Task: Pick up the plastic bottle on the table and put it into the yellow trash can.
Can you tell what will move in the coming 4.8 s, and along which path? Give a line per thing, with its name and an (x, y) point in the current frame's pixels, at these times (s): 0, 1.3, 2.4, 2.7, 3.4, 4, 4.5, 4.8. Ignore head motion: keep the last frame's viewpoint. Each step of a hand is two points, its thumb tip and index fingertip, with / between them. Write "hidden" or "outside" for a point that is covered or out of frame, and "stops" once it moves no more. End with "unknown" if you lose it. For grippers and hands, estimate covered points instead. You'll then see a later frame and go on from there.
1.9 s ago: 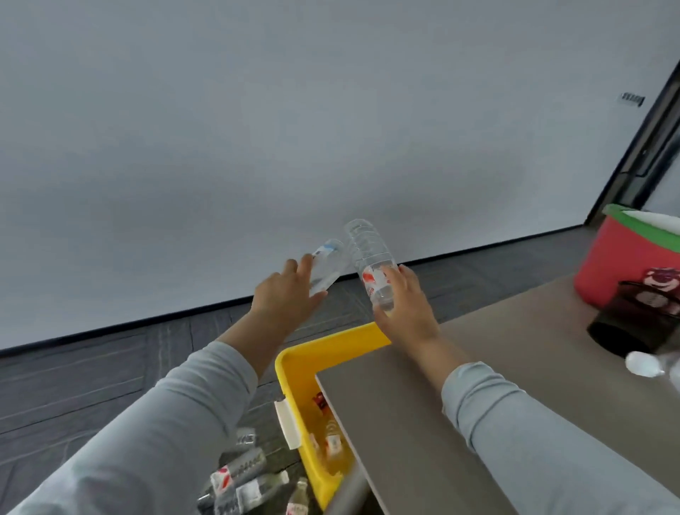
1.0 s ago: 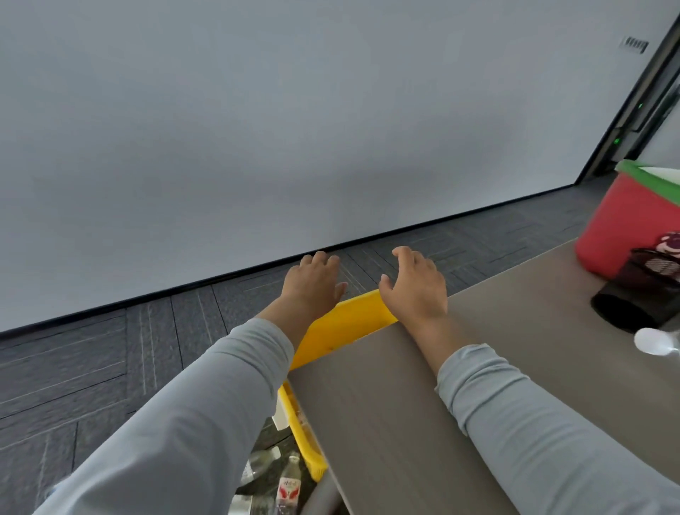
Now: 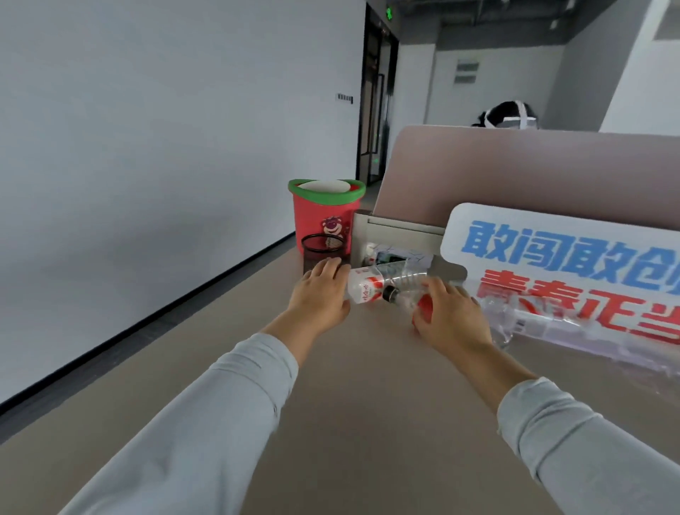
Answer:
clear bottle with red and white label: (382, 281) (339, 227) (36, 343) (97, 356) hidden hidden hidden hidden
black-capped bottle with red label: (421, 305) (409, 284) (70, 411) hidden hidden hidden hidden hidden
left hand: (350, 297)/(347, 258) (338, 269)/(329, 222) outside (55, 362)/(31, 330) (153, 308)/(149, 294) (546, 361)/(533, 329) (626, 375)/(616, 325) (586, 364)/(588, 309)
right hand: (411, 304)/(422, 280) (407, 311)/(430, 267) (97, 330)/(108, 300) (99, 329)/(109, 302) (213, 331)/(223, 307) (617, 383)/(633, 351) outside outside

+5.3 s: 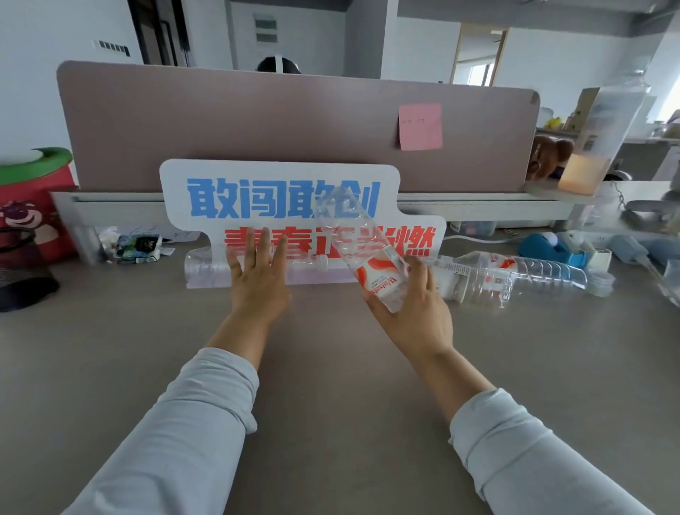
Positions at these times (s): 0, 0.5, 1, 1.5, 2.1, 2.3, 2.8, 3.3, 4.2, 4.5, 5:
clear bottle with red and white label: (260, 268) (261, 273) (26, 314) hidden hidden outside hidden hidden hidden hidden hidden
clear bottle with red and white label: (370, 255) (353, 252) (176, 235) outside outside hidden hidden hidden hidden hidden hidden
clear bottle with white printed label: (465, 282) (465, 282) (465, 282) (465, 282) (465, 282) (465, 282) (465, 282) (465, 282) (465, 282) (465, 282) (433, 274)
left hand: (283, 280)/(278, 227) (291, 285)/(273, 241) (103, 304)/(37, 249) unknown
right hand: (365, 288)/(406, 255) (348, 282)/(387, 248) (168, 289)/(221, 237) outside outside outside outside (179, 317)/(198, 284) (521, 321)/(533, 293) (527, 315)/(539, 289) (537, 307)/(548, 282)

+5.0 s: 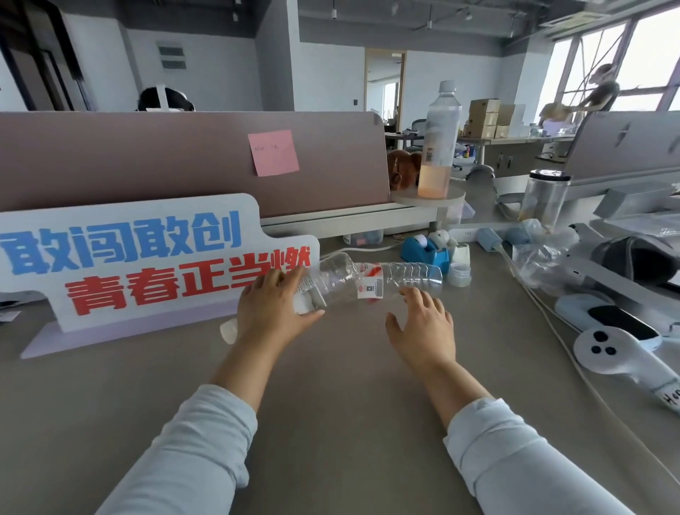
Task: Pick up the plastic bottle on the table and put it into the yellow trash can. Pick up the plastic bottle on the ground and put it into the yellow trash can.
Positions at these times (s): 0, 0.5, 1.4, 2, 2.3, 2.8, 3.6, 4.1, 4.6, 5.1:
clear bottle with white printed label: (300, 294) (290, 268) (115, 250) hidden hidden hidden hidden hidden hidden hidden
clear bottle with red and white label: (390, 280) (391, 282) (273, 283) outside hidden hidden hidden hidden hidden hidden
left hand: (325, 306)/(298, 260) (310, 282)/(277, 243) (135, 273)/(67, 232) unknown
right hand: (391, 310)/(401, 285) (365, 296)/(387, 253) (220, 313)/(264, 269) outside unknown

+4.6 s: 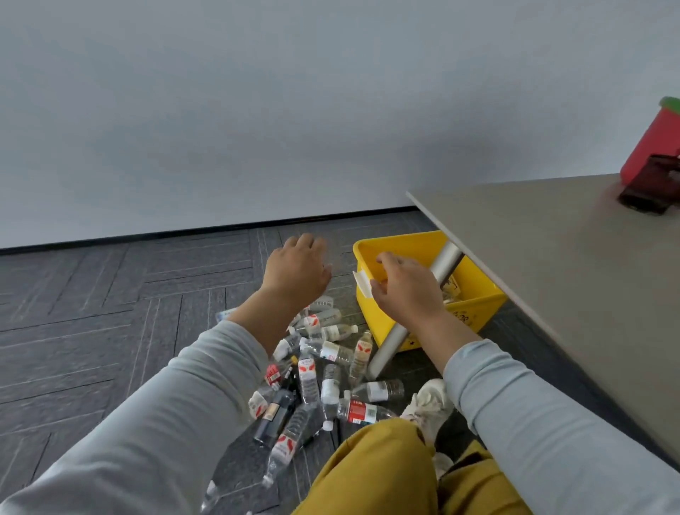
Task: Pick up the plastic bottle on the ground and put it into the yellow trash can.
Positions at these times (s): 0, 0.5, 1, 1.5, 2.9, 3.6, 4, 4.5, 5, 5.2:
clear bottle with wide grey cap: (209, 496) (209, 496) (209, 496) (209, 496) (192, 481) (207, 438) (215, 412) (241, 319) (309, 268) (323, 261)
clear bottle with red and white label: (287, 444) (287, 444) (287, 444) (287, 444) (287, 444) (293, 439) (288, 438) (293, 344) (351, 284) (355, 274)
left hand: (330, 259)/(321, 243) (289, 330)/(281, 307) (222, 350)/(216, 328) (201, 345)/(194, 331) (209, 465)/(187, 454) (218, 440)/(187, 426) (224, 418)/(200, 399) (251, 334)/(231, 305) (313, 286)/(300, 255) (326, 278)/(314, 248)
right hand: (372, 273)/(377, 254) (365, 333)/(372, 310) (298, 347)/(304, 323) (249, 348)/(255, 330) (242, 426)/(243, 415) (295, 444)/(280, 426) (291, 442)/(284, 422) (292, 358)/(306, 342) (350, 300)/(370, 281) (354, 290)/(369, 265)

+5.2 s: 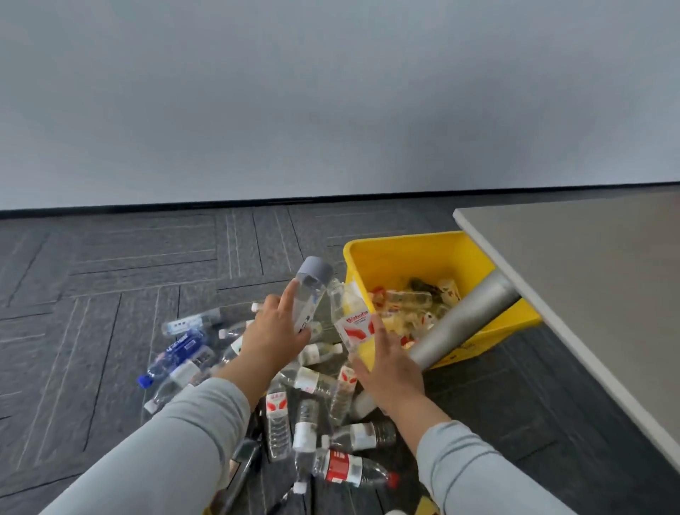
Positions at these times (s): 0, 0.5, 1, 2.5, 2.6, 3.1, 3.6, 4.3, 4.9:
clear bottle with wide grey cap: (305, 297) (325, 268) (401, 256) hidden hidden hidden hidden hidden hidden
clear bottle with red and white label: (353, 321) (382, 287) hidden hidden hidden hidden hidden hidden hidden
black-capped bottle with black-bordered label: (238, 470) (238, 470) (238, 470) (238, 470) (238, 470) (238, 470) (241, 467) (244, 397) (321, 279)
red-capped bottle with red label: (351, 469) (351, 469) (351, 469) (351, 469) (351, 469) (352, 476) (317, 435) (318, 387) (402, 254)
left hand: (309, 325)/(293, 276) (325, 292)/(314, 251) (398, 276)/(397, 234) (265, 454)/(262, 429) (270, 459)/(268, 433) (254, 476)/(254, 444) (250, 477)/(234, 442) (253, 418)/(244, 372) (318, 300)/(310, 261)
right hand: (351, 350)/(374, 308) (387, 283)/(403, 255) (405, 322)/(422, 291) (332, 467)/(338, 435) (329, 475)/(336, 441) (343, 487)/(341, 452) (302, 453)/(321, 424) (296, 399)/(321, 367) (381, 264)/(404, 235)

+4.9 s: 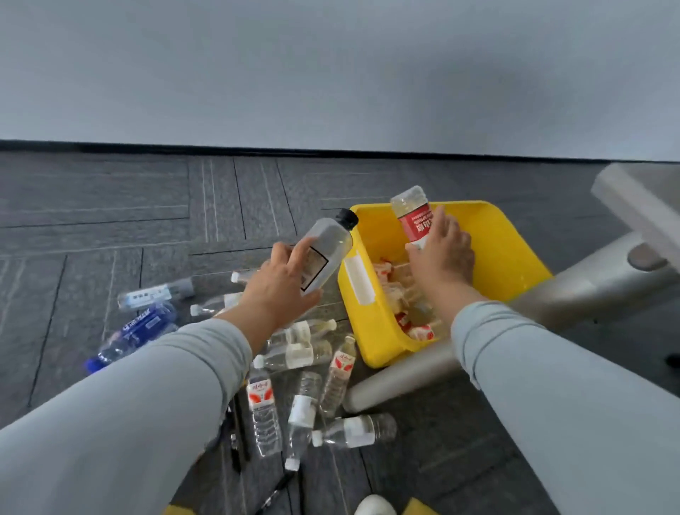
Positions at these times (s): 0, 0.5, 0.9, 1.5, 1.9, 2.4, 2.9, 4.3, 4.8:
black-capped bottle with black-bordered label: (320, 255) (414, 226) (405, 289) (410, 321) stops
red-capped bottle with red label: (419, 225) (403, 289) stops
clear bottle with white label: (357, 431) (357, 431) (357, 431) (357, 431) (357, 431) (356, 429) (341, 406) (436, 237) hidden
clear bottle with red and white label: (263, 410) (263, 410) (263, 410) (263, 410) (263, 410) (263, 410) (267, 394) (336, 245) (466, 225)
left hand: (320, 287)/(310, 233) (408, 254)/(419, 200) (404, 262)/(408, 220) (280, 381)/(277, 352) (277, 405)/(275, 376) (278, 415)/(278, 387) (278, 405)/(271, 378) (326, 283)/(322, 233) (432, 258)/(441, 206)
right hand: (407, 241)/(441, 203) (426, 302)/(457, 263) (413, 323)/(437, 282) (340, 408)/(352, 368) (338, 424)/(343, 392) (345, 445)/(338, 408) (330, 422)/(348, 396) (410, 245)/(444, 203) (437, 315)/(462, 274)

